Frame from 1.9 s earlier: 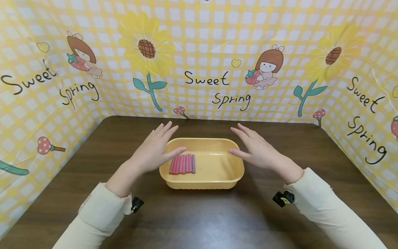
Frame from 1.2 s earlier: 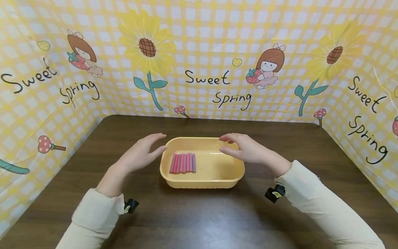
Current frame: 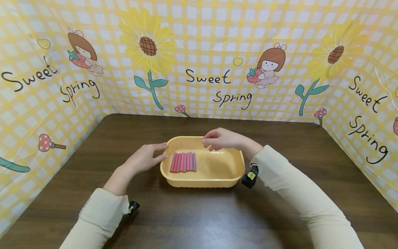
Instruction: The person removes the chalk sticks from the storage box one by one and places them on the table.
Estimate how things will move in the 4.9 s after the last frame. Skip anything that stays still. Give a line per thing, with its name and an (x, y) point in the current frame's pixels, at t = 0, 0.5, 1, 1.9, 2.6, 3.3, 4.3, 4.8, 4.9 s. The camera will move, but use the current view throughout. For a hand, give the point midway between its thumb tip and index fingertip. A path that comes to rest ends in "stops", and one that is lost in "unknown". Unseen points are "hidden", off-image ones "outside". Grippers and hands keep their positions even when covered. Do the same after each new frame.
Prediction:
purple chalk stick: (195, 162) (195, 162) (195, 162) (195, 162) (195, 162) (201, 156) (215, 142) (226, 143) (229, 144)
right hand: (196, 142) (191, 144) (189, 148) (190, 159) (189, 161) (195, 153) (208, 143) (218, 143) (222, 143)

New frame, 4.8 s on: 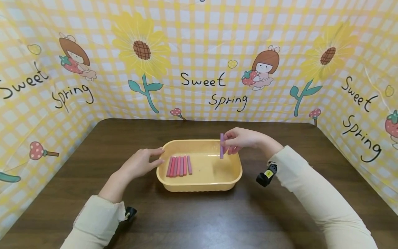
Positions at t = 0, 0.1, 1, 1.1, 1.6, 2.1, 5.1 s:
purple chalk stick: (222, 146) (225, 147) (247, 150) (250, 153) (253, 161) (252, 164) (251, 165)
right hand: (215, 146) (218, 146) (240, 149) (242, 152) (245, 159) (244, 162) (205, 144)

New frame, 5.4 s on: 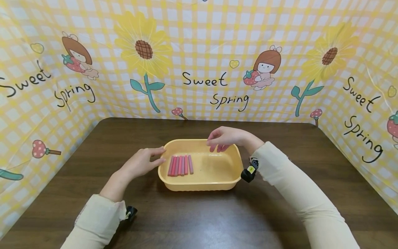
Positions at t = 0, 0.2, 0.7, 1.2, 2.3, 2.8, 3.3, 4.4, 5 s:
mauve chalk stick: (191, 164) (191, 164) (191, 164) (191, 164) (191, 165) (192, 164) (193, 161) (205, 151) (214, 152)
right hand: (201, 145) (197, 145) (192, 147) (188, 149) (185, 163) (186, 165) (187, 161) (198, 152) (208, 152)

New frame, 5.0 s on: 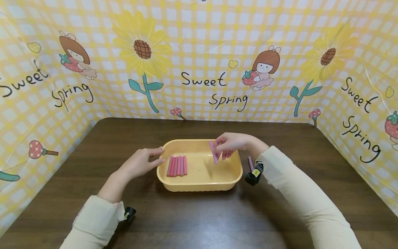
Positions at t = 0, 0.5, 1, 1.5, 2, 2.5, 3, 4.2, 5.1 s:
mauve chalk stick: (213, 152) (222, 152) (234, 152) (243, 153) (248, 157) (253, 159) (257, 161) (255, 165) (254, 166)
right hand: (206, 152) (215, 152) (227, 153) (236, 154) (241, 157) (246, 159) (249, 161) (248, 165) (247, 161)

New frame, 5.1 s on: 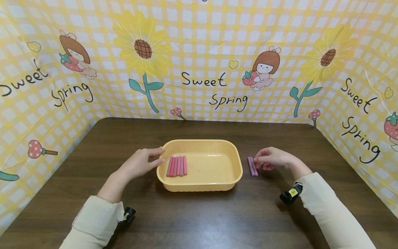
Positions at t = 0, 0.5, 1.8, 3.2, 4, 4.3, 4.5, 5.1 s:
right hand: (247, 161) (237, 154) (199, 148) (182, 157) (180, 164) (180, 164) (180, 164) (182, 161)

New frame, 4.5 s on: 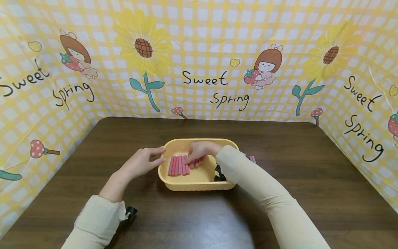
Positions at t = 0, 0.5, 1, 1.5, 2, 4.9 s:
bright pink chalk stick: (187, 165) (189, 162) (195, 155) (201, 151) (207, 151) (256, 157)
right hand: (181, 164) (184, 160) (188, 153) (195, 150) (201, 150) (248, 156)

